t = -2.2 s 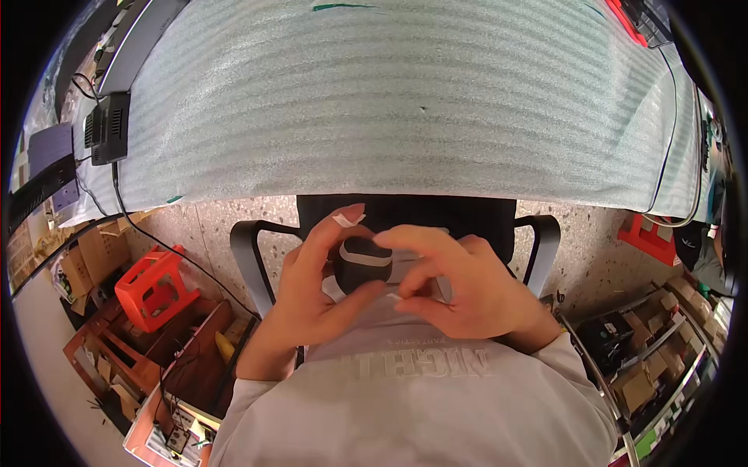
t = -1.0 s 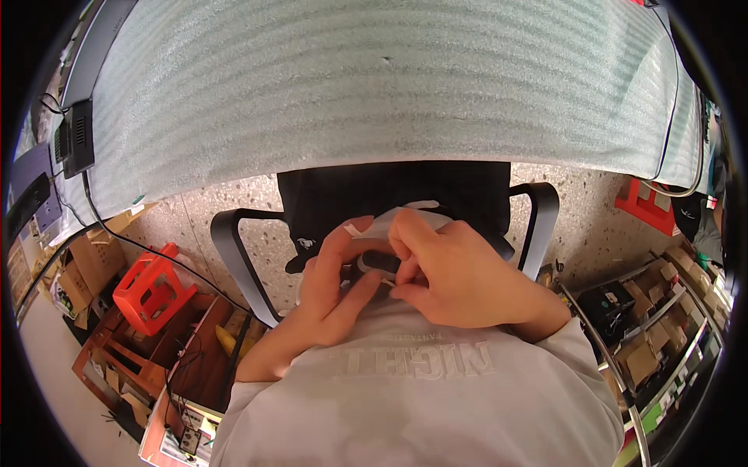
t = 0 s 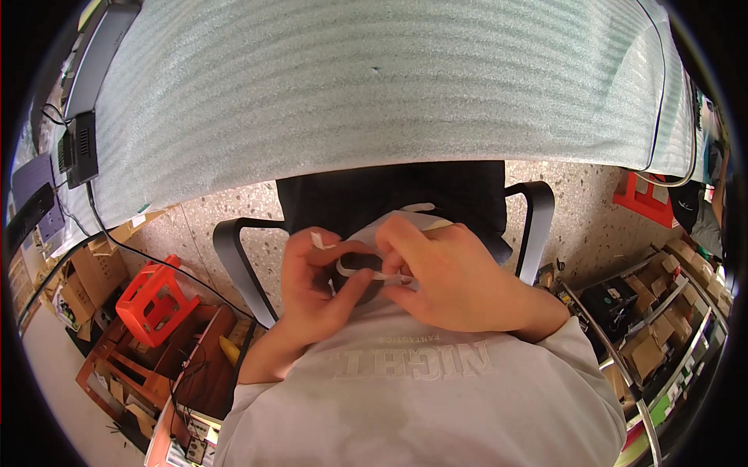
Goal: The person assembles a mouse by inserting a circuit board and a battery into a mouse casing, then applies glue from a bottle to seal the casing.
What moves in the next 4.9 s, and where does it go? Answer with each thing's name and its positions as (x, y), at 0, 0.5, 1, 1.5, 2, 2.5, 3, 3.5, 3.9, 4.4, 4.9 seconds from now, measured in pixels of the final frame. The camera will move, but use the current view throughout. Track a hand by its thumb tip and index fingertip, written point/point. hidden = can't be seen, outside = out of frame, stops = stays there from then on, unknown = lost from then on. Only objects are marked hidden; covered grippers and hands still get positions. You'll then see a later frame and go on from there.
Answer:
black mouse casing with white tape band: (355, 273) (285, 294) (288, 297) (298, 298) (308, 311) (313, 317) (290, 324) (310, 335) (321, 339) (322, 335) (312, 323)
roll of masking tape: hidden hidden hidden hidden hidden hidden hidden hidden (411, 264) (409, 259) (520, 252)
small white tape scrap: (321, 243) (212, 261) (203, 212) (222, 247) (280, 277) (305, 271) (275, 270) (291, 313) (305, 313) (296, 305) (309, 254)
left hand: (368, 274)/(334, 234) (307, 294)/(235, 242) (290, 300)/(218, 193) (277, 295)/(237, 242) (359, 340)/(307, 261) (340, 359)/(310, 256) (322, 353)/(282, 254) (343, 325)/(312, 302) (357, 328)/(324, 309) (358, 338)/(311, 300) (306, 360)/(305, 219)
right hand: (400, 285)/(401, 254) (369, 260)/(337, 236) (368, 302)/(361, 299) (341, 287)/(359, 276) (353, 322)/(375, 306) (375, 338)/(384, 317) (343, 331)/(337, 319) (349, 328)/(353, 315) (347, 342)/(357, 325) (361, 322)/(354, 312) (621, 316)/(606, 294)

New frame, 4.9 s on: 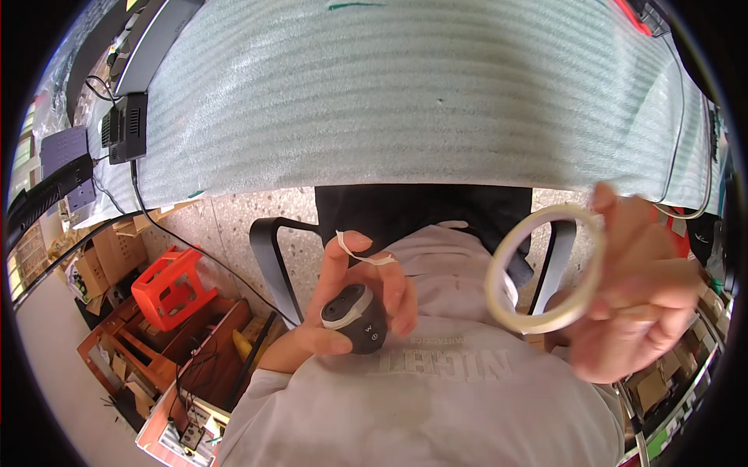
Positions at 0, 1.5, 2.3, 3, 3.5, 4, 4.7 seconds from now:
black mouse casing with white tape band: (355, 319) (438, 272) (462, 254) (601, 199) (607, 195) (614, 188) (592, 193)
roll of masking tape: (545, 270) (554, 72) stops
small white tape scrap: (360, 256) (385, 186) (436, 189) (232, 131) (154, 297) (167, 262) hidden
left hand: (343, 353)/(359, 224) (419, 327)/(410, 217) (452, 287)/(456, 197) (248, 138)/(227, 115) (157, 298)/(145, 292) (169, 262)/(163, 259) (202, 278)/(199, 272)
right hand: (623, 316)/(613, 302) (458, 283)/(503, 273) (487, 265)/(496, 229) (652, 203)/(606, 163) (657, 196)/(612, 156) (663, 189)/(621, 152) (630, 181)/(598, 150)

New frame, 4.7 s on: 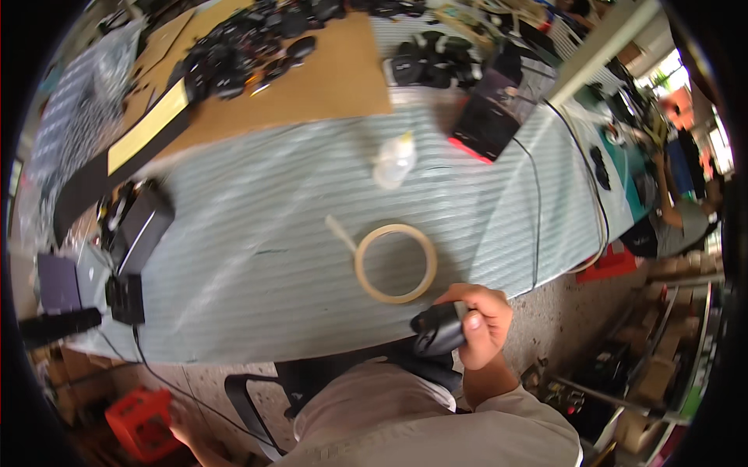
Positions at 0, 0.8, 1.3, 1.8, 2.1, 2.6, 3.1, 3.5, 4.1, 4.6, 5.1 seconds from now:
black mouse casing with white tape band: (441, 329) (452, 333) (444, 311) (352, 305) (343, 286) (340, 295) (327, 321) (336, 355) (344, 283) (337, 275) (322, 301)
left hand: (181, 414)/(178, 408) (203, 417)/(199, 413) (188, 414)/(187, 407) (352, 351)/(341, 274) (380, 314)/(363, 274) (364, 307)/(340, 269) (361, 336)/(337, 287) (343, 384)/(355, 326) (371, 296)/(352, 255) (360, 280)/(337, 248) (361, 320)/(338, 276)
right hand: (467, 312)/(445, 297) (469, 326)/(447, 308) (440, 300)/(455, 277) (341, 321)/(347, 287) (345, 298)/(376, 265) (338, 306)/(375, 291) (350, 346)/(372, 315) (366, 380)/(354, 335) (344, 295)/(369, 269) (329, 296)/(360, 269) (345, 322)/(365, 280)

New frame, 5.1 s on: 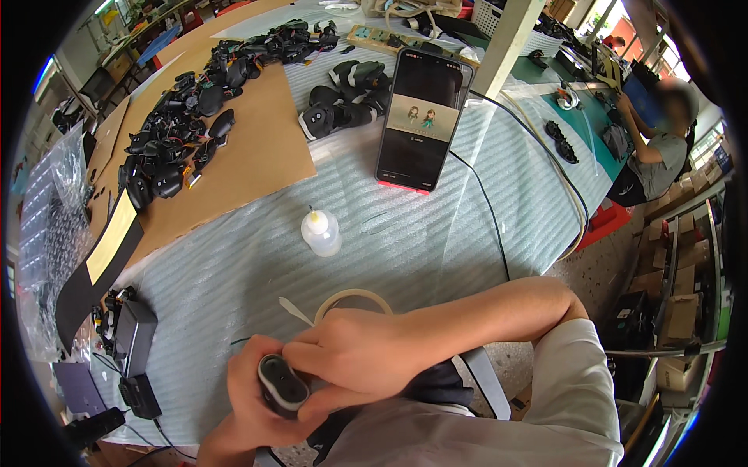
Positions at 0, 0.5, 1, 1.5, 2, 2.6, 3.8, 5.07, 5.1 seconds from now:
black mouse casing with white tape band: (283, 385) (286, 426) (258, 371) (297, 430) (273, 370) (286, 407) (292, 418) (312, 428) (314, 429)
left hand: (327, 391)/(290, 360) (300, 453)/(316, 418) (306, 361)/(258, 343) (336, 426)/(299, 382) (315, 394)/(291, 352) (325, 420)/(296, 382) (317, 442)/(332, 378) outside/(334, 436) outside/(336, 435)
right hand: (307, 399)/(316, 357) (319, 431)/(271, 402) (283, 389)/(264, 354) (319, 450)/(273, 419) (301, 388)/(273, 355) (305, 420)/(271, 382) (327, 442)/(271, 402) (353, 451)/(357, 400) (352, 450)/(357, 400)

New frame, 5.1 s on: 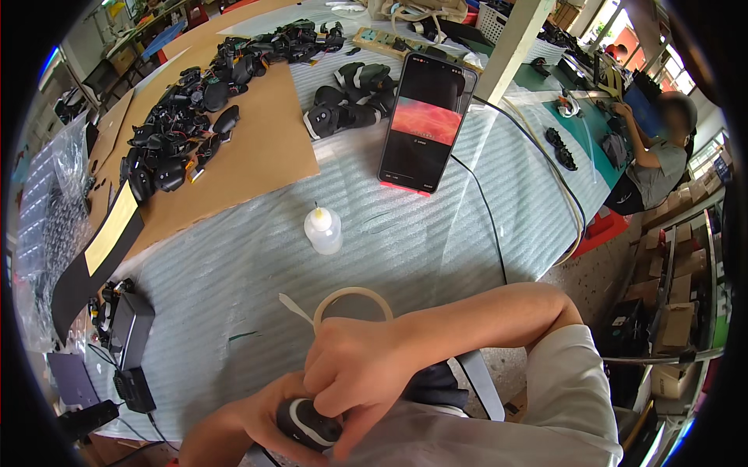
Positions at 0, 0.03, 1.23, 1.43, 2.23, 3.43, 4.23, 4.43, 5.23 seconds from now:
black mouse casing with white tape band: (310, 424) (312, 425) (248, 351) (260, 354) (314, 393) (289, 345) (273, 342) (291, 342) (291, 350)
left hand: (320, 464)/(331, 432) (322, 465)/(333, 432) (292, 358)/(269, 340) (302, 361)/(280, 343) (343, 398)/(328, 371) (318, 360)/(288, 325) (287, 347)/(278, 317) (309, 349)/(293, 323) (319, 365)/(293, 322)
right hand: (350, 447)/(355, 396) (349, 446)/(356, 396) (315, 334)/(316, 336) (312, 332)/(319, 334) (318, 414)/(353, 365) (302, 360)/(318, 326) (305, 358)/(271, 313) (296, 309)/(295, 298) (308, 357)/(324, 322)

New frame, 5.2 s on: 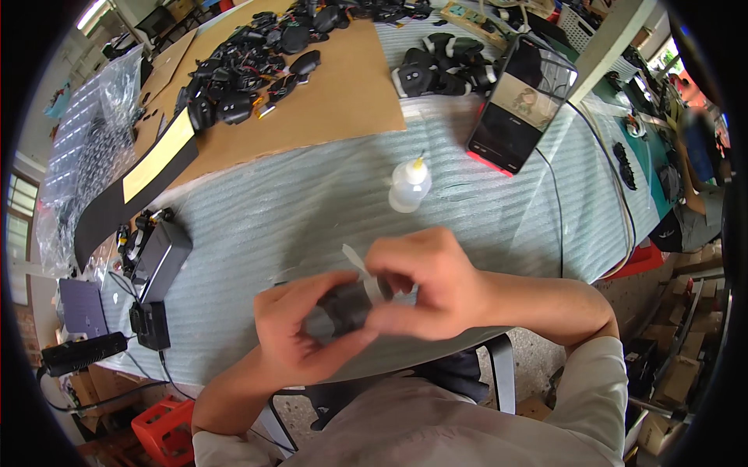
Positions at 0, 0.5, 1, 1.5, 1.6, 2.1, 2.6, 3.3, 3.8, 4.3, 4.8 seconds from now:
black mouse casing with white tape band: (352, 305) (358, 346) (334, 322) (380, 45) (421, 48) (422, 56) stops
black mouse casing with dangling wired parts: hidden hidden hidden hidden hidden hidden (244, 91) (263, 100) (337, 242) (344, 284) (334, 294)
left hand: (371, 327)/(355, 276) (373, 361)/(367, 323) (341, 323)/(313, 291) (405, 66)/(395, 46) (436, 66)/(420, 48) (413, 42)/(408, 10) (258, 93)/(254, 81) (249, 97)/(254, 93) (289, 231)/(314, 221) (349, 304)/(353, 256) (355, 342)/(363, 275)
right hand: (368, 315)/(389, 281) (361, 364)/(418, 324) (360, 291)/(401, 298) (353, 311)/(398, 301) (353, 311)/(400, 301) (356, 318)/(407, 310) (363, 318)/(408, 308) (362, 304)/(411, 300) (361, 266)/(379, 245) (369, 300)/(375, 281) (380, 297)/(360, 283)

